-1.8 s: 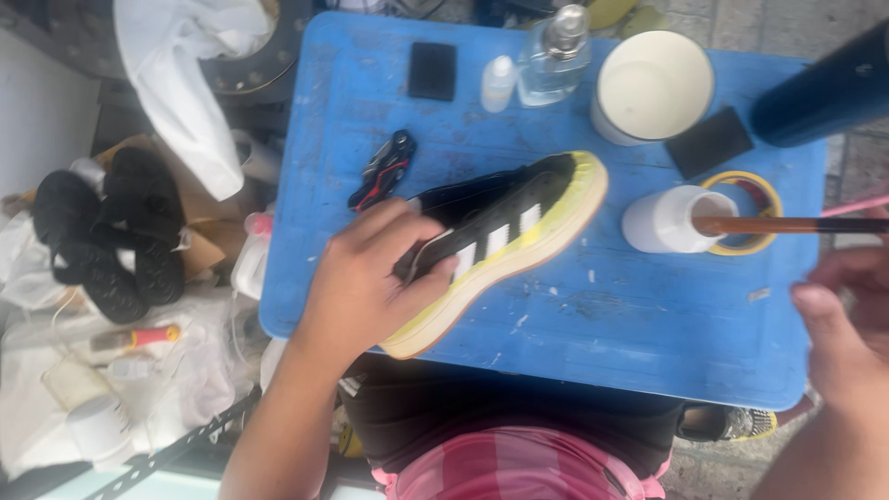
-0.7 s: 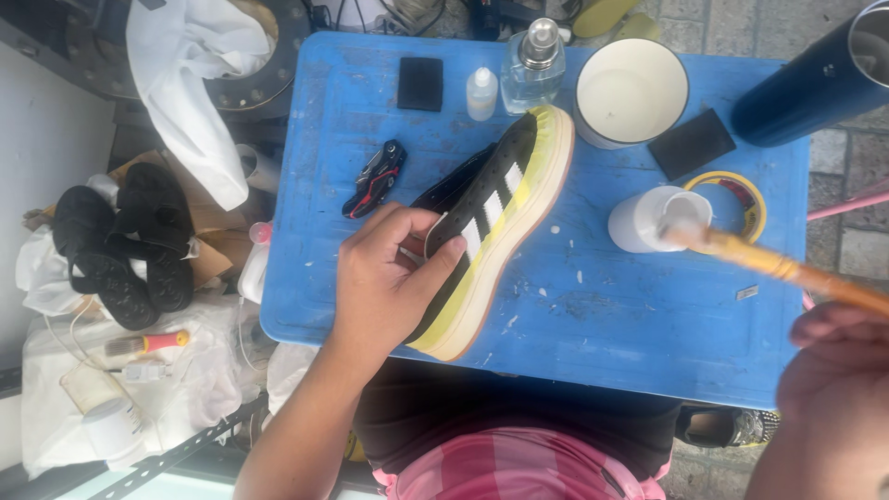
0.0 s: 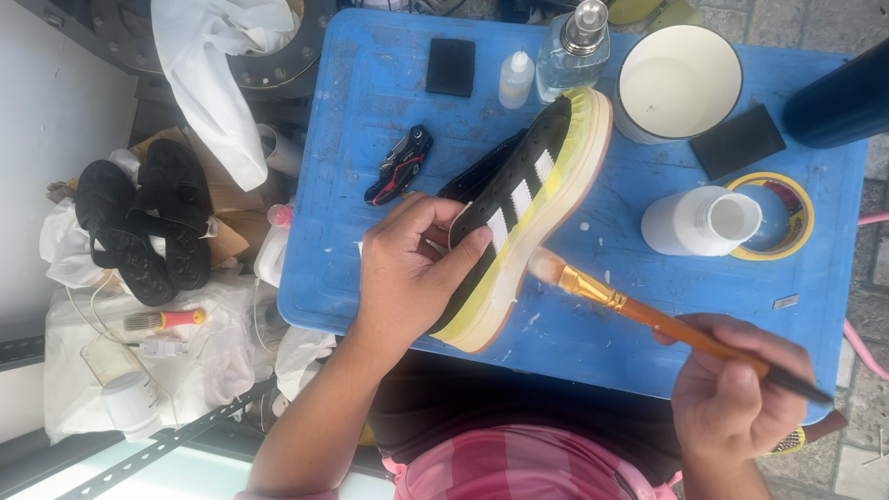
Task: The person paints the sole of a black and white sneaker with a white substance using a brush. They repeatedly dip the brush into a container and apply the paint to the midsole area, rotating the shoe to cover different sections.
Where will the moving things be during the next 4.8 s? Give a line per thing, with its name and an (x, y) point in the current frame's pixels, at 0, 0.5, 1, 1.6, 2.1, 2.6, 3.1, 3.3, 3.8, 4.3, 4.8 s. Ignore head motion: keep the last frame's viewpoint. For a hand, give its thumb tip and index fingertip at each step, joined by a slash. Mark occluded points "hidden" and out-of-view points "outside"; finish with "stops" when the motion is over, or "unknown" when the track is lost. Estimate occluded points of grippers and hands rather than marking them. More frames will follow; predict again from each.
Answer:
black and white sneaker: (514, 215) (511, 212) (516, 211) (513, 213) (485, 176) (456, 165) (422, 152) (416, 149) (400, 161) (386, 204) (388, 231)
orange-handled paintbrush: (674, 329) (603, 339) (629, 339) (650, 358) (669, 366) (645, 334) (624, 309) (632, 323) (666, 345) (850, 254) (814, 223)
left hand: (484, 228)/(472, 218) (483, 232)/(472, 221) (489, 231)/(472, 217) (487, 235)/(470, 222) (474, 223)/(450, 221) (456, 210)/(432, 217) (424, 197)/(397, 204) (417, 194)/(392, 202) (407, 196)/(383, 206) (392, 235)/(372, 248) (410, 278)/(393, 282)
right hand: (744, 367)/(728, 341) (619, 380)/(622, 353) (637, 378)/(650, 340) (675, 386)/(670, 351) (692, 395)/(685, 365) (659, 362)/(662, 335) (656, 339)/(654, 313) (661, 340)/(652, 317) (679, 377)/(676, 341) outside (808, 221)/(819, 217)

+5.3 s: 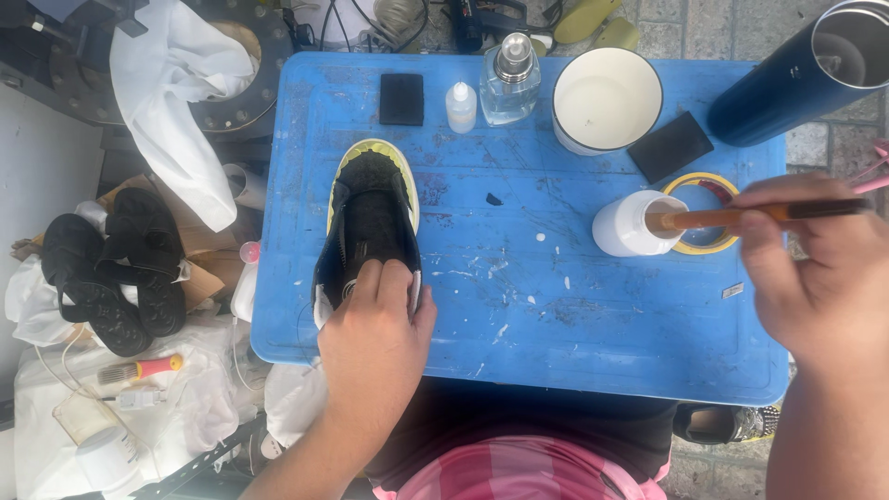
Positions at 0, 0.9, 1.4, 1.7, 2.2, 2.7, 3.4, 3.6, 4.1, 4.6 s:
black and white sneaker: (372, 243) (371, 244) (392, 227) (393, 226) (391, 223) (390, 220) (403, 207) (400, 205) (400, 204) (393, 215)
orange-handled paintbrush: (750, 215) (795, 244) (677, 291) (621, 316) (637, 351) (635, 332) (656, 335) (636, 373) (630, 358) (613, 325)
left hand: (427, 290)/(404, 292) (395, 305)/(362, 332) (424, 278)/(383, 309) (432, 273)/(384, 305) (440, 267)/(389, 297) (437, 260)/(388, 288) (453, 235)/(407, 270) (454, 229)/(405, 266) (446, 225)/(403, 262) (435, 244)/(392, 282)
right hand: (735, 200)/(736, 191) (888, 291)/(848, 282) (766, 311)/(727, 306) (680, 341)/(666, 313) (673, 363)/(668, 339) (693, 345)/(678, 327) (708, 373)/(703, 346) (679, 389)/(675, 368) (679, 388)/(675, 367) (647, 346)/(645, 329)

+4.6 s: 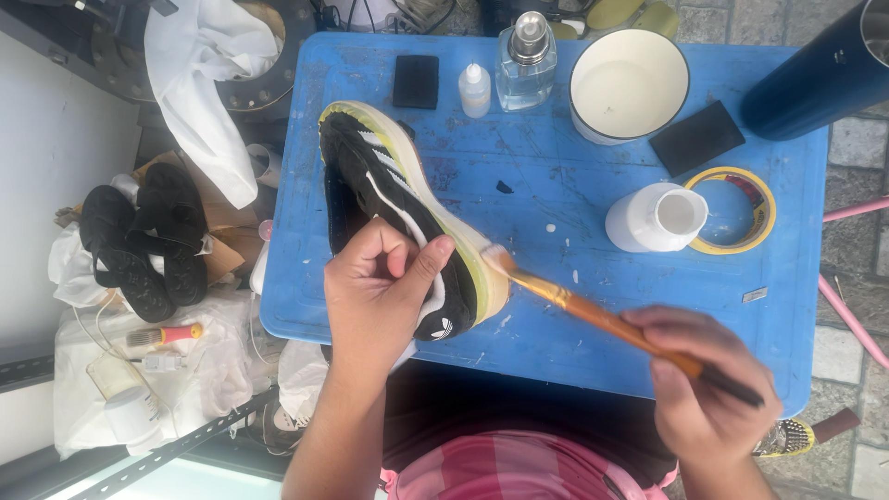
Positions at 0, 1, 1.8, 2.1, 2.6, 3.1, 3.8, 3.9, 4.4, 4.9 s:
black and white sneaker: (400, 212) (404, 209) (421, 225) (419, 223) (399, 215) (418, 213) (433, 202) (423, 201) (415, 203) (402, 209)
orange-handled paintbrush: (622, 329) (820, 277) (737, 224) (751, 231) (815, 243) (720, 293) (694, 333) (696, 352) (644, 350) (628, 349)
left hand: (441, 243)/(398, 278) (490, 257)/(459, 279) (462, 354)/(459, 316) (446, 331)/(466, 306) (451, 292)/(461, 268) (474, 277)/(473, 253) (471, 284)/(467, 257) (467, 278)/(460, 254) (463, 251)/(452, 227) (458, 242)/(450, 216)
right hand: (656, 353)/(656, 335) outside/(886, 316) (714, 216)/(750, 221) (736, 228)/(760, 218) outside/(867, 275) (808, 323)/(791, 316) (750, 368)/(766, 348) (768, 390)/(778, 370) (691, 398)/(715, 373) (677, 391)/(699, 369)

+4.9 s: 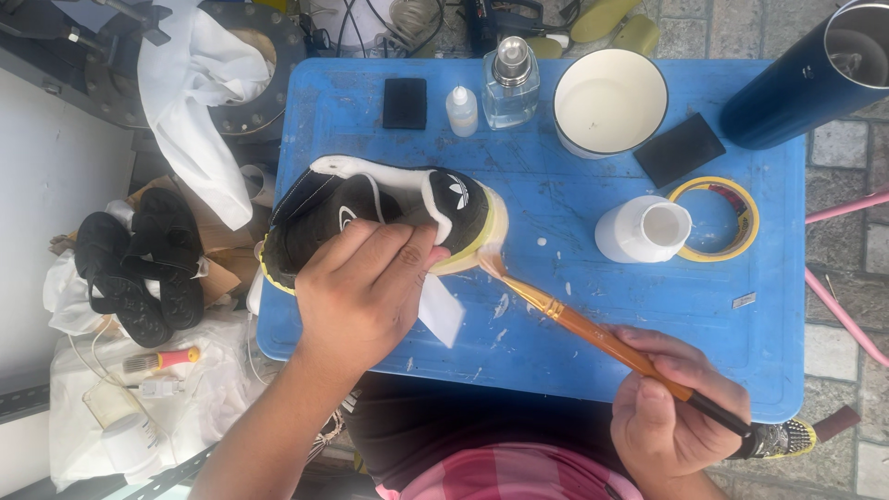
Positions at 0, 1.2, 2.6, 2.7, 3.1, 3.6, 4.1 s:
black and white sneaker: (385, 219) (389, 263) (375, 254) (372, 245) (412, 241) (413, 251) (418, 252)
orange-handled paintbrush: (615, 346) (792, 265) (787, 247) (791, 246) (778, 268) (667, 285) (676, 258)
left hand: (441, 249)/(431, 224) (440, 350)/(453, 335) (430, 307)/(420, 281) (422, 294)/(411, 270) (409, 268)/(397, 227) (413, 275)/(396, 239) (420, 274)/(400, 241)
right hand: (664, 385)/(684, 362) (844, 290)/(841, 279) (862, 263)/(828, 260) outside/(853, 269) (882, 317)/(852, 306) (725, 329)/(744, 303) (731, 290)/(751, 270)

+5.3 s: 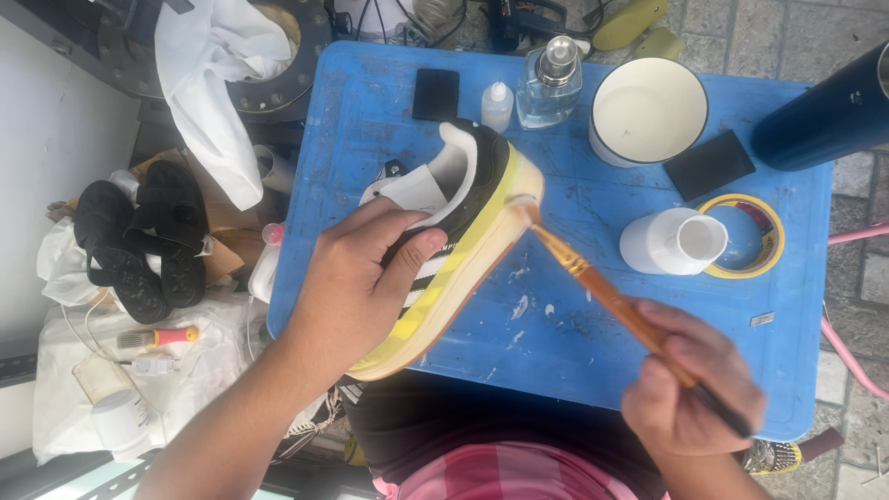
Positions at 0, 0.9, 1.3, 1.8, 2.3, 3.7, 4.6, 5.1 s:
black and white sneaker: (444, 247) (429, 251) (430, 252) (415, 257) (417, 260) (441, 262) (439, 255) (460, 250)
orange-handled paintbrush: (632, 319) (622, 317) (622, 303) (580, 341) (585, 333) (762, 229) (809, 253) (661, 303)
left hand: (439, 238)/(431, 222) (428, 224)/(424, 212) (429, 228)/(426, 213) (429, 230)/(423, 212) (434, 235)/(430, 220) (485, 302)/(465, 263) (446, 250)/(431, 244) (475, 239)/(463, 237)
right hand: (652, 364)/(691, 337) (654, 357)/(680, 337) (664, 347)/(686, 321) (609, 370)/(624, 349) (607, 364)/(617, 346) (745, 233)/(776, 215) (879, 296)/(852, 288) (717, 338)/(727, 318)

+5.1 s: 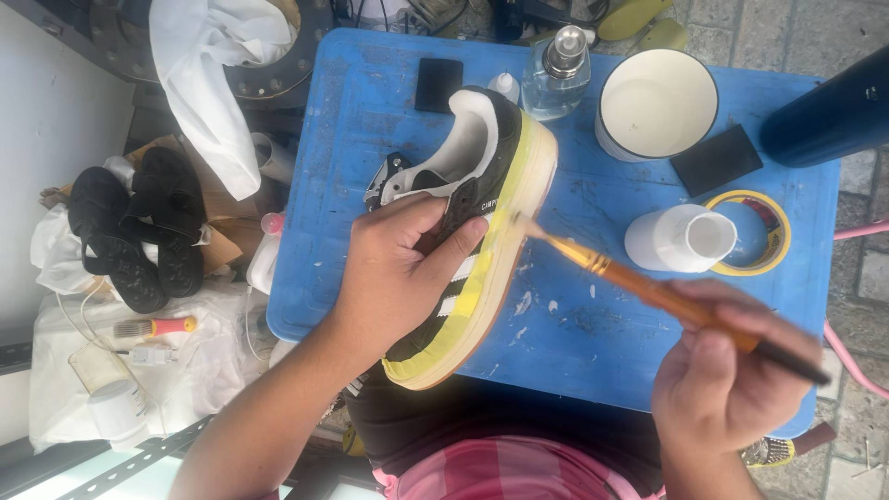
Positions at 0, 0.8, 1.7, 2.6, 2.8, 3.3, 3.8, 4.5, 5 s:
black and white sneaker: (465, 236) (463, 225) (460, 218) (451, 210) (451, 212) (440, 200) (433, 201) (408, 245) (417, 250)
orange-handled paintbrush: (667, 299) (634, 353) (643, 339) (637, 291) (662, 298) (597, 339) (574, 359) (826, 283) (803, 263)
left hand: (482, 225)/(468, 223) (478, 209)/(467, 208) (478, 211)/(467, 203) (468, 207)/(458, 200) (468, 208)/(455, 203) (458, 187)/(445, 189) (446, 182)/(434, 182) (443, 265)/(437, 233) (464, 289)/(450, 257)
right hand: (723, 336)/(734, 316) (664, 394)/(679, 362) (666, 378)/(699, 351) (669, 324)/(694, 312) (713, 319)/(728, 305) (633, 377)/(653, 351) (594, 406)/(616, 373) outside (795, 264)/(802, 260)

